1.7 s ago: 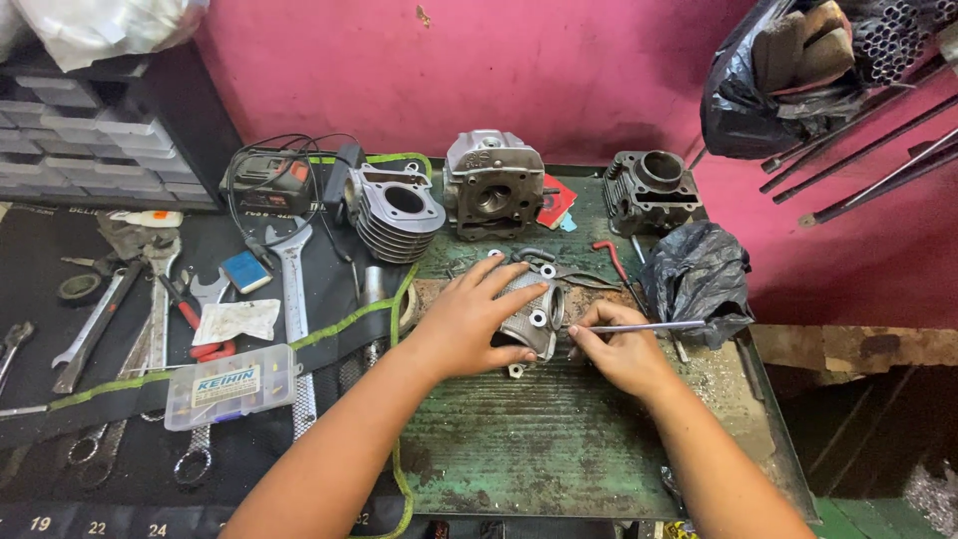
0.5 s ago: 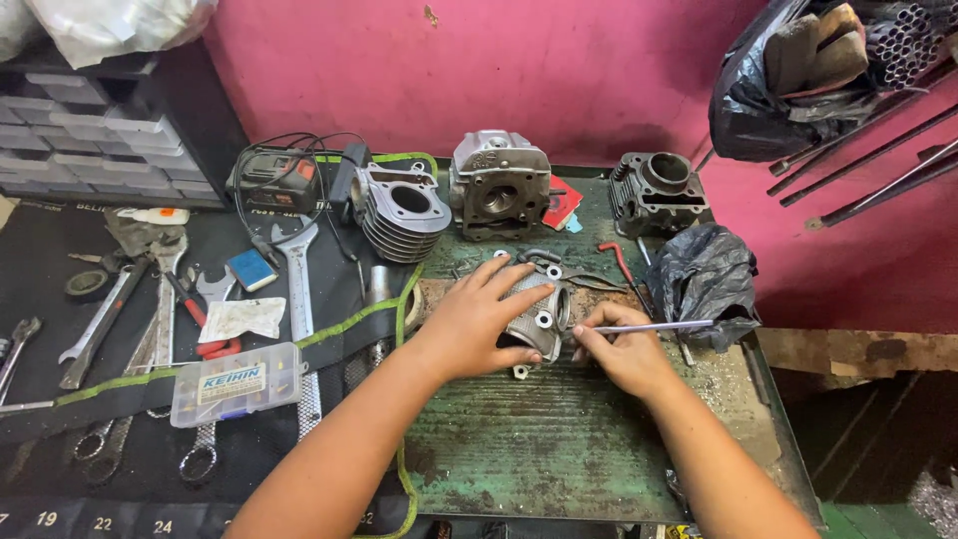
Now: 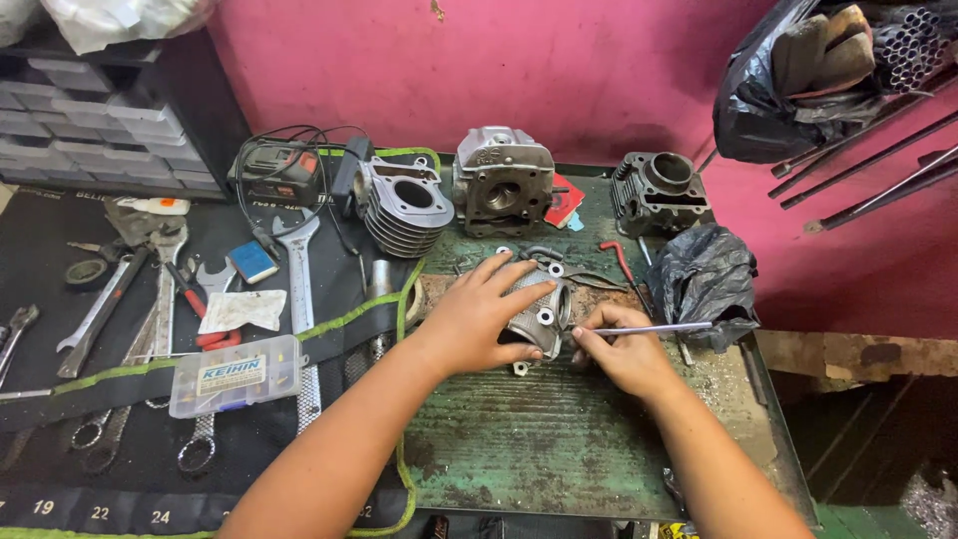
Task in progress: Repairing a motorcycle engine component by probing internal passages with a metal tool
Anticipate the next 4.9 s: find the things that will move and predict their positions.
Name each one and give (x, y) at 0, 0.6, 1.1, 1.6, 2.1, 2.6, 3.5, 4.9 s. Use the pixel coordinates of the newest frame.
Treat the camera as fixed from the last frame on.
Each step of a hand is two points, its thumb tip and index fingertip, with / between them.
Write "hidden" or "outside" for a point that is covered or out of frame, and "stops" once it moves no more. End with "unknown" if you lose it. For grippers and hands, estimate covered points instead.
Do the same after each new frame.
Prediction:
long thin metal probe: (641, 329) (640, 333) (636, 333) (639, 338) (639, 335) (636, 343) (633, 348) (624, 343)
right hand: (570, 334)/(574, 340) (577, 331)/(578, 337) (575, 337)/(577, 342) (572, 341)/(576, 347) (579, 330)/(580, 335) (572, 347)/(577, 349) (570, 355)/(576, 359) (568, 354)/(570, 358)

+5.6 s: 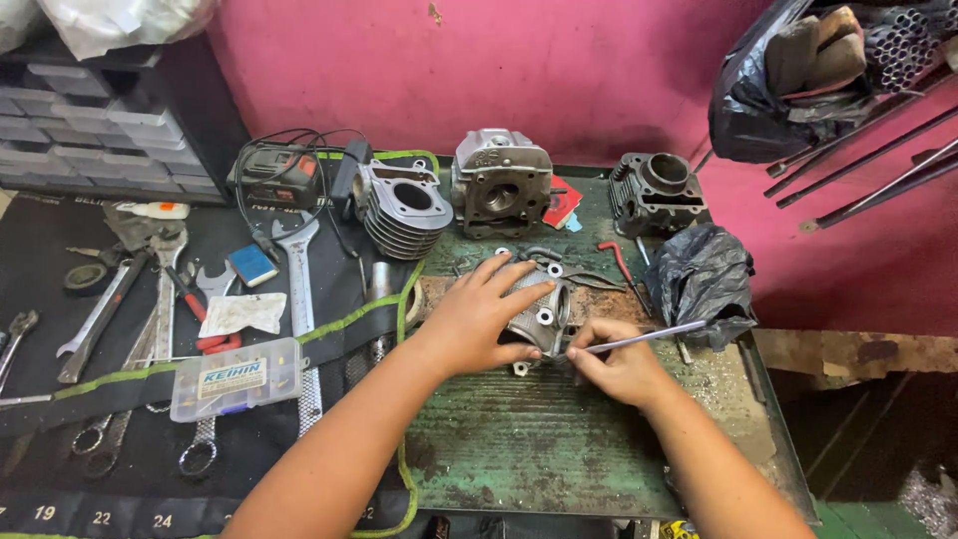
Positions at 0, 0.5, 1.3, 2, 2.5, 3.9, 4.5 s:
long thin metal probe: (632, 340) (650, 342) (633, 367) (625, 379) (619, 386) stops
right hand: (570, 353)/(576, 357) (581, 340)/(586, 344) (566, 336)/(569, 336) (558, 339)/(553, 336) (554, 347)/(552, 342) stops

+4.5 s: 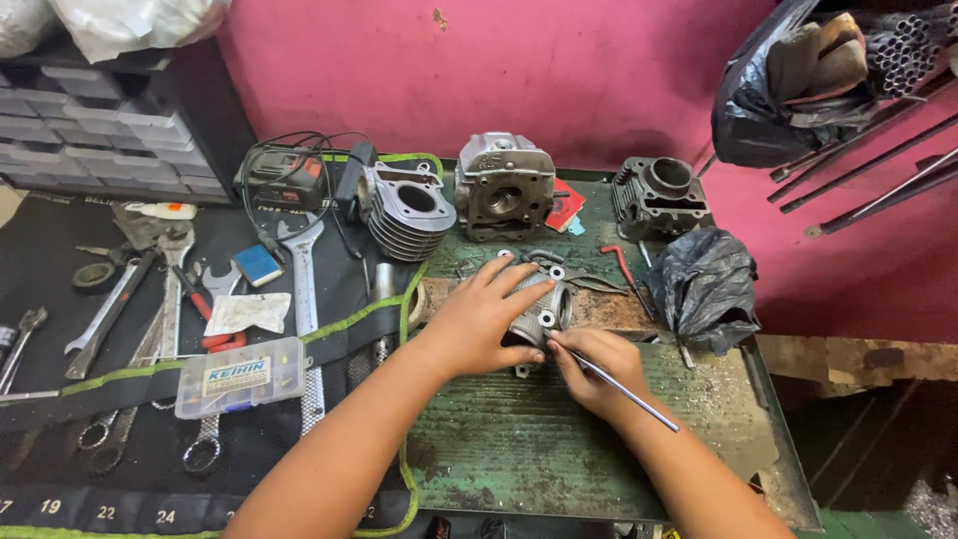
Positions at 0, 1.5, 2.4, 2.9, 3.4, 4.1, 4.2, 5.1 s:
silver cylinder head with ribbed cover and hose: (519, 313) (519, 311) (511, 293) (521, 298) (526, 302) stops
long thin metal probe: (615, 383) (625, 352) (632, 375) (638, 386) (635, 391) (624, 395) (622, 395) (623, 410)
left hand: (535, 359)/(549, 285) (557, 342)/(527, 253) (502, 280)/(495, 252) (530, 302)/(511, 291) (534, 306)/(517, 304) (528, 307)/(511, 291) (527, 310)/(512, 292) (535, 313)/(516, 294)
right hand: (552, 346)/(551, 344) (560, 323)/(555, 317) (576, 330)/(579, 323) (571, 339)/(571, 333) (568, 348)/(566, 346) (569, 351)/(565, 336) (567, 349)/(566, 343) (565, 358)/(570, 361)

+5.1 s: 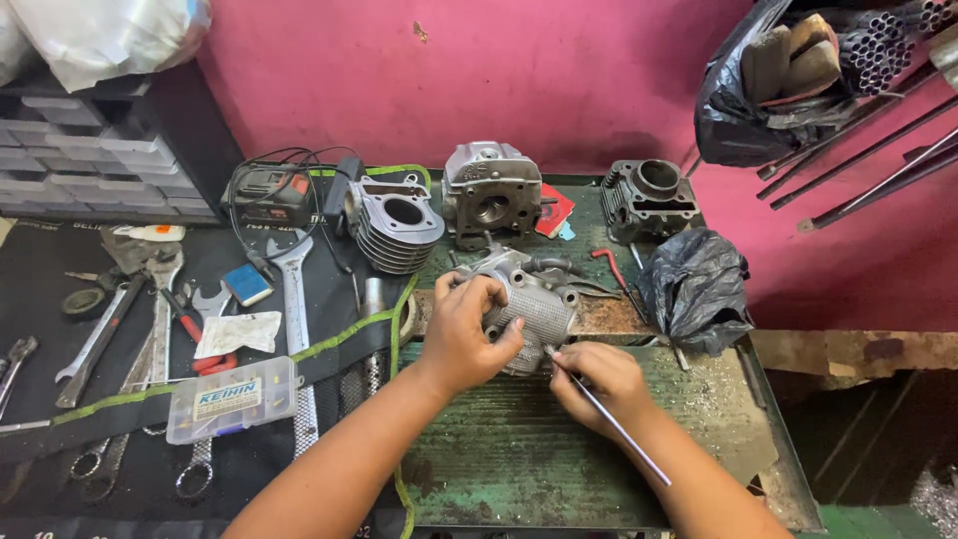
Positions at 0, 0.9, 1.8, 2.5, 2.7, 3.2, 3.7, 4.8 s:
silver cylinder head with ribbed cover and hose: (516, 311) (518, 312) (519, 318) (533, 325) (533, 323) (527, 330) stops
long thin metal probe: (612, 419) (615, 415) (611, 408) (643, 368) (647, 367) (636, 380) (624, 390) (647, 392)
left hand: (521, 324)/(501, 306) (527, 328)/(508, 312) (505, 341)/(524, 312) (516, 331)/(525, 308) (513, 312)/(506, 287) (518, 310)/(467, 249) (493, 310)/(466, 275) (483, 296)/(489, 287)
right hand: (552, 368)/(558, 371) (555, 365)/(555, 365) (570, 357)/(569, 342) (607, 312)/(590, 293) (611, 313)/(595, 297) (601, 321)/(583, 301) (594, 328)/(576, 306) (608, 339)/(582, 305)

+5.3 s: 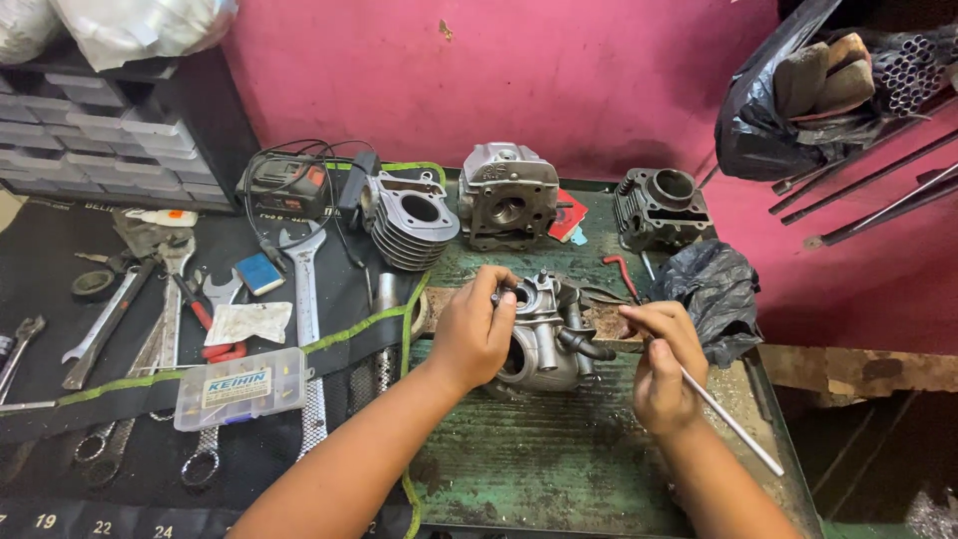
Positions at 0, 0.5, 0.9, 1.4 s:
long thin metal probe: (714, 406) (661, 347) (649, 358) (641, 366)
right hand: (656, 341)/(621, 309) (585, 330)/(584, 324) (580, 336)/(572, 336) (575, 345)/(568, 345)

